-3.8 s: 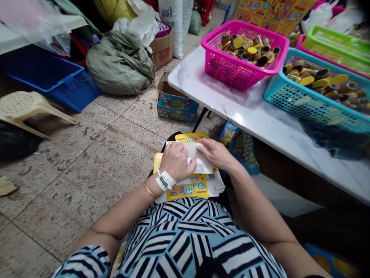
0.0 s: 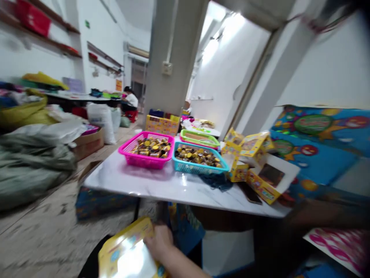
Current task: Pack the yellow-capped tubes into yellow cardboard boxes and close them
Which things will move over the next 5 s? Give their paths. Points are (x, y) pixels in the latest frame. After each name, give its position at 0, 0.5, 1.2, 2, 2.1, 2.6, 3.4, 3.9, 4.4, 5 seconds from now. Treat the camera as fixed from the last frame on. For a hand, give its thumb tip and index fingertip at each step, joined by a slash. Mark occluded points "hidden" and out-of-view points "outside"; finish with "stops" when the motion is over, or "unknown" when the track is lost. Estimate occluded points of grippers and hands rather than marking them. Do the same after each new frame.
yellow cardboard window box: (128, 253) (142, 272) outside outside outside outside outside outside outside outside
right hand: (145, 240)/(148, 232) (154, 227)/(153, 231) outside outside/(159, 277) outside (161, 226)/(161, 231) (153, 250)/(144, 234) (164, 234)/(165, 212) (162, 262)/(170, 210) outside/(159, 215)

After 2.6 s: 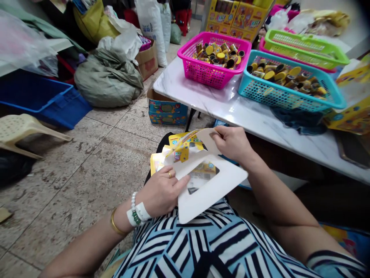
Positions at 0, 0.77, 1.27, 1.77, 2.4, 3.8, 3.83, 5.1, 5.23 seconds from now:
yellow cardboard window box: (201, 168) (177, 143) (183, 148) (181, 155) (183, 156) (181, 163) stops
left hand: (184, 192)/(191, 183) (165, 140)/(170, 135) (163, 148)/(169, 138) (155, 157)/(163, 145) (160, 155)/(173, 142) (175, 152)/(194, 153) (175, 152)/(194, 153) (169, 165)/(179, 152) (168, 163)/(179, 152)
right hand: (214, 132)/(212, 137) (203, 146)/(197, 134) (220, 136)/(223, 120) (221, 148)/(232, 117) (203, 161)/(215, 122) (215, 154)/(199, 163) (213, 154)/(200, 164) (207, 152)/(189, 145) (204, 159)/(190, 145)

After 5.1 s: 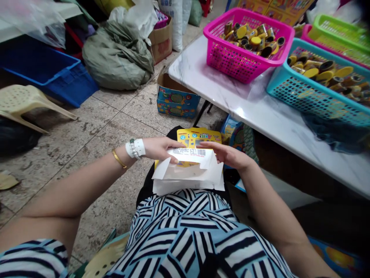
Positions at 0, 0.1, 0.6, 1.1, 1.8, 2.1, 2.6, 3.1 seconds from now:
yellow cardboard window box: (188, 164) (188, 163) (184, 163) (184, 161) (188, 155) (187, 154) stops
left hand: (177, 164)/(189, 150) (177, 162)/(189, 150) (177, 156)/(183, 147) (169, 155)/(170, 136) (170, 147)/(168, 143) (177, 152)/(170, 144) (177, 152)/(171, 144) (178, 156)/(171, 144)
right hand: (224, 157)/(201, 144) (219, 163)/(201, 144) (195, 163)/(206, 133) (197, 160)/(205, 138) (213, 175)/(211, 141) (196, 162)/(213, 136) (186, 176)/(185, 154) (184, 172)/(179, 153)

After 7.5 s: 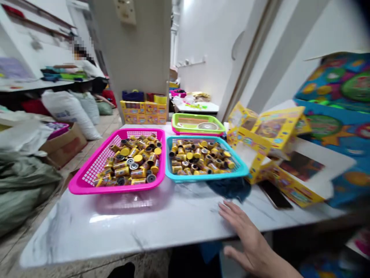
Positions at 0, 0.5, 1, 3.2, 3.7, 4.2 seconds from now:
yellow cardboard window box: hidden hidden hidden (92, 183) (77, 172) (34, 162)
right hand: (228, 252)/(221, 217) (220, 241)/(203, 207) (166, 194)/(166, 205) unknown

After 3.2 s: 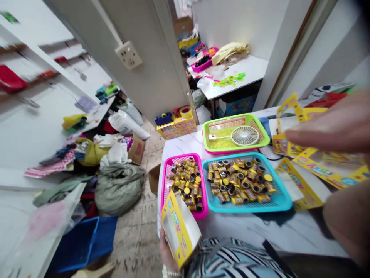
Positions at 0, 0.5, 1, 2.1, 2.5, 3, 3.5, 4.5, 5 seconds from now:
yellow cardboard window box: (179, 228) (170, 220) (162, 235) (164, 223) (156, 218) (155, 219) (160, 218) (160, 223) (155, 223)
yellow-capped tube: hidden hidden hidden (175, 201) (159, 222) (161, 219) hidden hidden (165, 222)
yellow-capped tube: hidden hidden hidden hidden hidden (202, 208) hidden hidden (166, 217)
left hand: (168, 230)/(179, 218) (154, 224)/(168, 215) (150, 233)/(168, 219) (152, 231)/(163, 222) (147, 231)/(156, 212) (147, 238)/(153, 226) (155, 241)/(158, 229) (158, 250)/(159, 241) (149, 243)/(154, 229)

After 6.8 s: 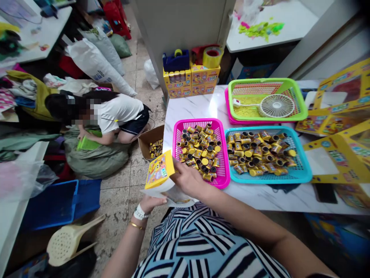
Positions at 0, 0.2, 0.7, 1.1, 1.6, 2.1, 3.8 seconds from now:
yellow cardboard window box: (165, 179) (165, 179) (167, 183) (169, 181) (167, 186) (167, 189) hidden
yellow-capped tube: hidden (176, 181) (176, 183) (176, 185) (176, 187) (178, 192) hidden
yellow-capped tube: hidden (172, 177) (172, 179) (172, 181) (172, 183) (173, 186) hidden
yellow-capped tube: hidden (193, 167) (180, 166) (175, 169) (170, 173) (165, 176) hidden
yellow-capped tube: hidden hidden hidden hidden (199, 155) (206, 158) (198, 175)
left hand: (166, 202)/(166, 193) (161, 201)/(161, 188) (165, 205)/(166, 196) (166, 200)/(166, 193) (152, 194)/(157, 181) (151, 196)/(157, 185) unknown
right hand: (173, 176)/(170, 173) (194, 163)/(195, 157) (179, 170)/(177, 165) (170, 171)/(168, 170) (200, 158)/(196, 154) (203, 158)/(202, 152) (199, 179)/(200, 173)

